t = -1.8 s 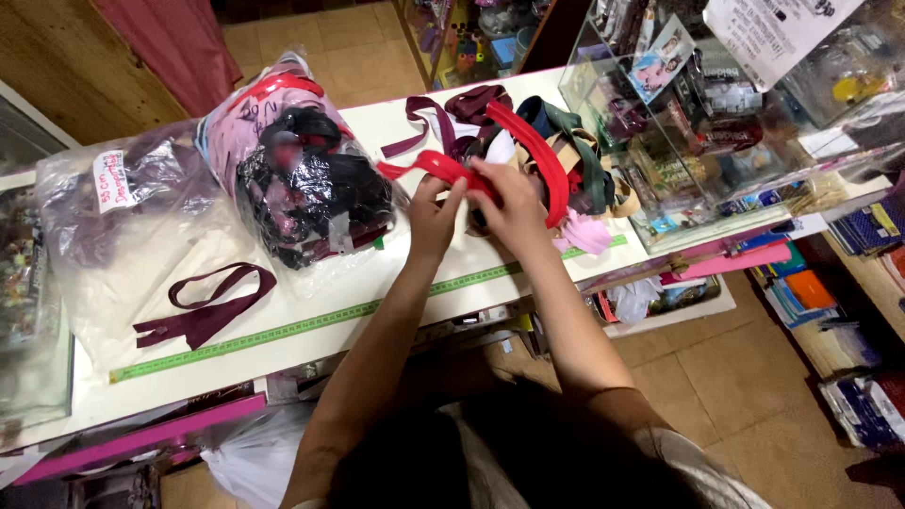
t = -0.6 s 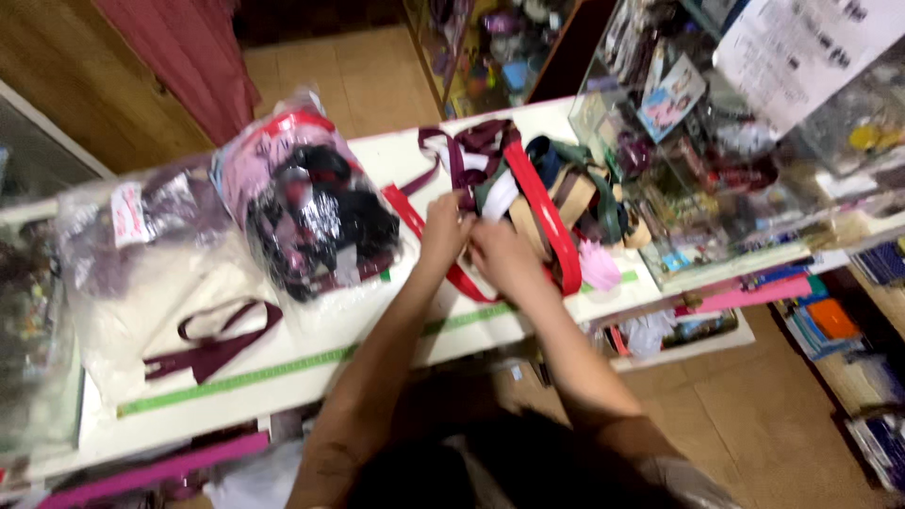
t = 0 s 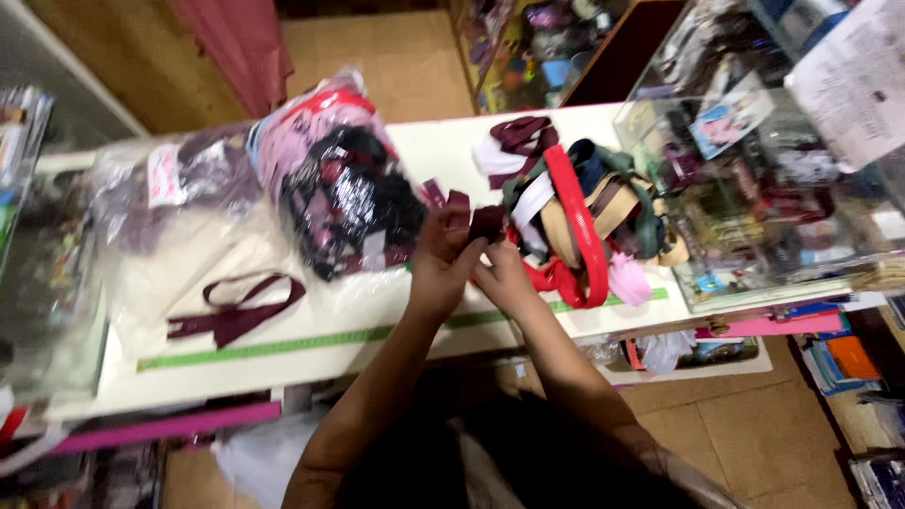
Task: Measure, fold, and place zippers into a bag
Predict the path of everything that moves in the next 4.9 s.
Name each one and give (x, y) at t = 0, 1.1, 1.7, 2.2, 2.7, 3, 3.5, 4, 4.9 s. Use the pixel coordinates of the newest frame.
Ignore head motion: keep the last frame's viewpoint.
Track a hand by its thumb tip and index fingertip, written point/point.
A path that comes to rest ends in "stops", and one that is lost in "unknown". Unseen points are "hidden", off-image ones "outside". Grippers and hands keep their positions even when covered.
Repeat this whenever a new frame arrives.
long maroon zipper: (474, 222) (332, 362) (322, 362) (337, 322) (326, 357) (332, 366) (352, 373) (337, 384) (284, 383)
left hand: (486, 243)/(467, 210) (142, 367)/(135, 375) (91, 394)/(119, 375) (117, 378)/(120, 378) (118, 384)/(121, 383) (129, 378)/(123, 377) (128, 407)/(117, 386) (110, 414)/(97, 391) (93, 389)/(102, 382)
right hand: (470, 257)/(474, 258) (501, 305)/(516, 295) (487, 259)/(493, 245) (525, 287)/(518, 287) (509, 304)/(512, 308) (521, 310)/(524, 297) (203, 408)/(201, 399) (139, 410)/(149, 411) (319, 373)/(343, 377)

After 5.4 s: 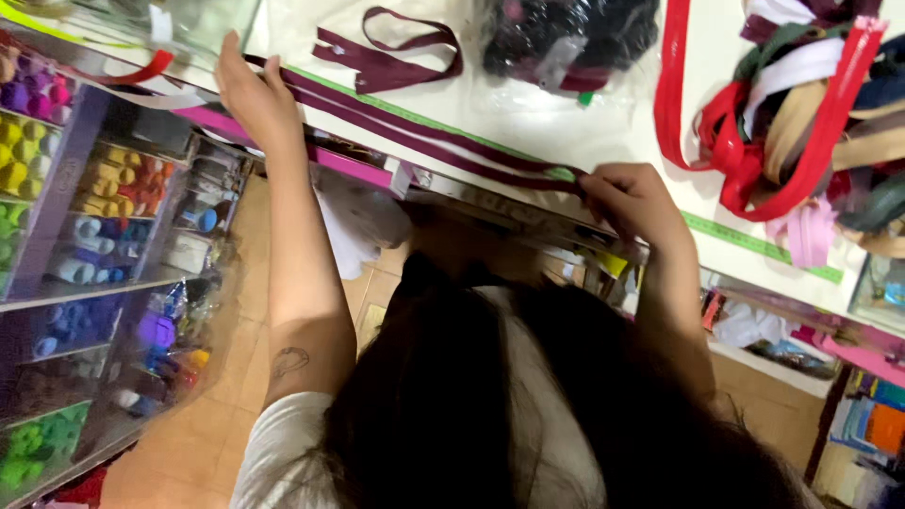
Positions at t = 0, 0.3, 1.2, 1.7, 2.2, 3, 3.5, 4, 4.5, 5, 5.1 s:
long maroon zipper: (438, 144) (417, 132) (459, 162) (474, 154) (504, 169) (511, 162) (484, 162) (487, 159) (492, 172) (543, 160) (529, 158)
left hand: (269, 53)/(232, 34) (483, 158)/(487, 140) (321, 100)/(317, 93) (278, 75)/(278, 73) (284, 90)/(293, 76) unknown
right hand: (582, 178)/(591, 211) (557, 178)/(562, 198) (620, 237)/(613, 231) (652, 226)/(645, 215) (687, 244)/(685, 244) (707, 230)/(712, 233) (711, 231)/(716, 232) (556, 207)/(571, 185) (510, 176)/(517, 171) (624, 162)/(635, 165) (580, 177)/(587, 182)

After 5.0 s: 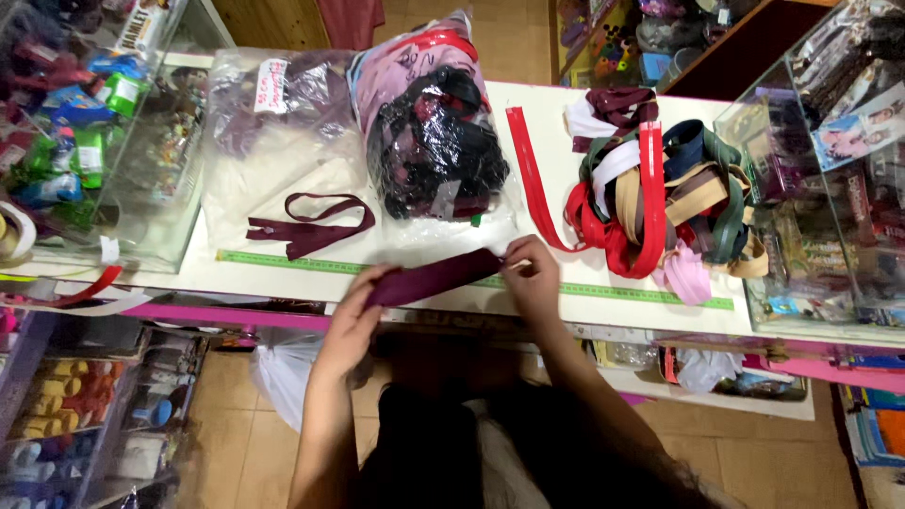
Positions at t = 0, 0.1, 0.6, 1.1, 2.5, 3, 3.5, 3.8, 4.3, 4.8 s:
long maroon zipper: (436, 277) (420, 279) (435, 258) (438, 242) (447, 145) (456, 89) hidden hidden hidden hidden
white zipper: (585, 119) (585, 119) (585, 119) (585, 119) (585, 119) (585, 119) (585, 119) (585, 119) (580, 112) (542, 146)
left hand: (381, 300)/(394, 276) (377, 282)/(398, 264) (443, 266)/(434, 248) (440, 250)/(430, 225) (374, 222)/(371, 223) (365, 228)/(366, 235) (412, 249)/(392, 246) (494, 252)/(493, 250) (523, 252)/(523, 250) (545, 204)/(541, 192)
right hand: (502, 262)/(509, 262) (473, 282)/(478, 285) (436, 298)/(439, 286) (439, 264)/(445, 259) (431, 150)/(445, 141) (429, 131)/(445, 100) (497, 239)/(499, 236) (614, 211)/(612, 216) (567, 135)/(569, 129) (555, 150)/(561, 149)

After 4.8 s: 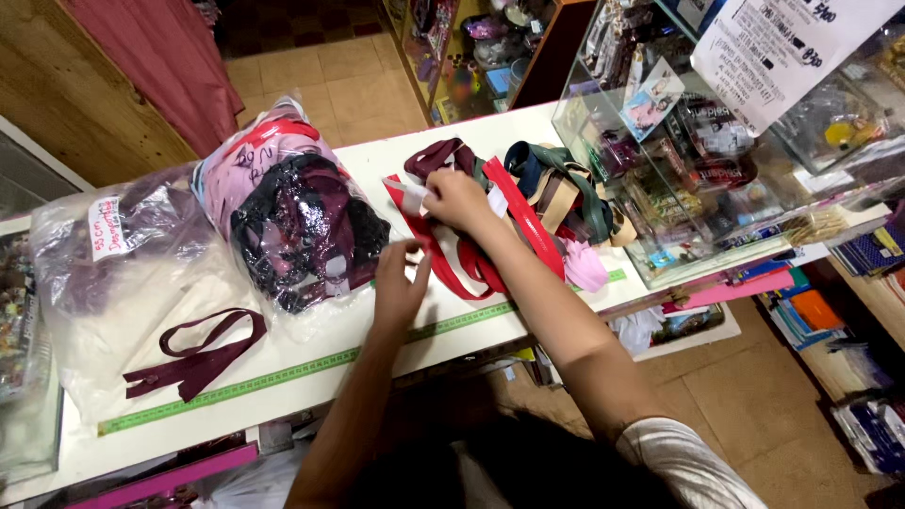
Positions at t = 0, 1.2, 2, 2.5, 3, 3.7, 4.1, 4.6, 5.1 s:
red zipper: (484, 269) (484, 269) (484, 269) (484, 269) (484, 269) (507, 286) (502, 285) (473, 286) (473, 286)
dark green zipper: (485, 177) (463, 193) (465, 197) (432, 211) (283, 267) (316, 316) (341, 342) (349, 356) (311, 398)
white zipper: (414, 197) (418, 243) stops
left hand: (431, 255)/(423, 244) (485, 247)/(472, 215) (456, 221)/(461, 225) (410, 202)/(424, 222) (296, 280)/(285, 294) (161, 378)/(168, 391) (233, 350)/(234, 372) (255, 358)/(246, 383) (191, 416)/(181, 413)
right hand: (427, 197)/(432, 194) (555, 273)/(563, 252) (474, 264)/(479, 225) (438, 243)/(451, 208) (342, 312)/(338, 287) (491, 234)/(492, 246) (502, 178)/(492, 168) (455, 179)/(452, 170) (335, 401)/(354, 385)

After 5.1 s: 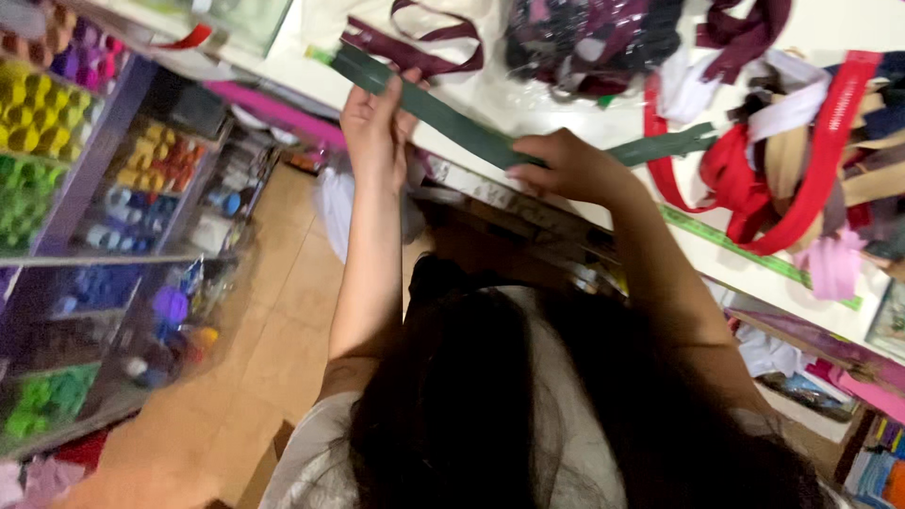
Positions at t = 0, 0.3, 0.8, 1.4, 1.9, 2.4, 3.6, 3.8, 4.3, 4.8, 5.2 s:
dark green zipper: (502, 150) (468, 140) (461, 176) (503, 132) (566, 173) (539, 162) (539, 162) (537, 148) (529, 150) (525, 146) (528, 135)
left hand: (400, 82)/(394, 73) (338, 73)/(325, 99) (309, 123)/(291, 118) (492, 231)/(483, 149) (382, 227)/(374, 230) (384, 110)/(375, 109) (368, 76)/(359, 63) (362, 65)/(356, 57) (338, 72)/(345, 64) (346, 94)/(356, 89) (373, 98)/(366, 77)
right hand: (510, 172)/(533, 173) (608, 223)/(621, 227) (681, 185)/(677, 182) (483, 128)/(476, 169) (679, 173)/(707, 124) (737, 203)/(708, 201) (713, 206)/(752, 218) (731, 201)/(748, 244) (589, 163)/(580, 170) (349, 111)/(371, 131) (365, 91)/(372, 130)

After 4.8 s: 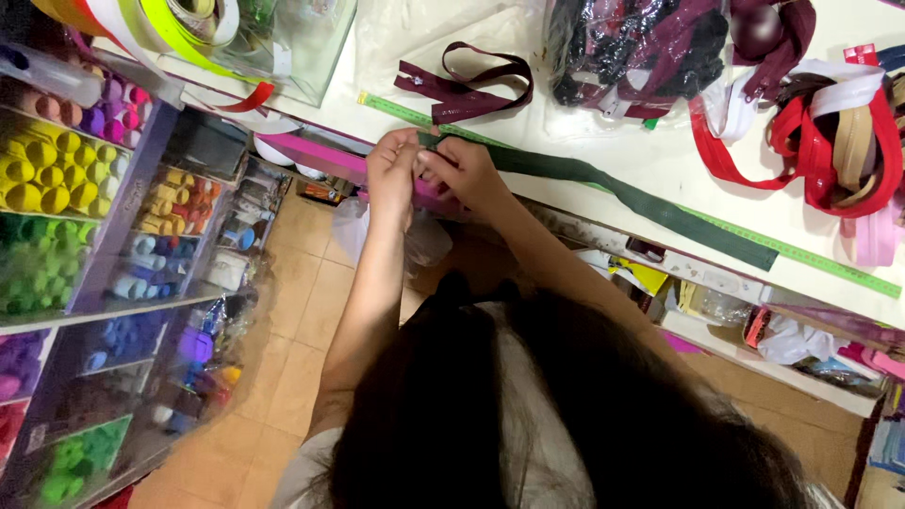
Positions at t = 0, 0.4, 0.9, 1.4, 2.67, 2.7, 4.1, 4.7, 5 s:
dark green zipper: (594, 175) (601, 167) (597, 166) (600, 168) (494, 187) (493, 187) (529, 159) (564, 180) (568, 192)
left hand: (413, 139)/(422, 133) (445, 142)/(435, 122) (460, 164)/(443, 121) (443, 150)/(442, 134) (481, 133)/(479, 128) (487, 136)/(480, 128) (381, 81)/(343, 74) (626, 216)/(629, 218) (559, 182)/(565, 198)
right hand: (422, 156)/(439, 172) (438, 137)/(444, 172) (440, 147)/(448, 169) (450, 121)/(456, 143) (490, 142)/(500, 163) (489, 144)/(498, 164) (675, 203)/(672, 217) (642, 229)/(636, 215) (644, 245)/(645, 240)

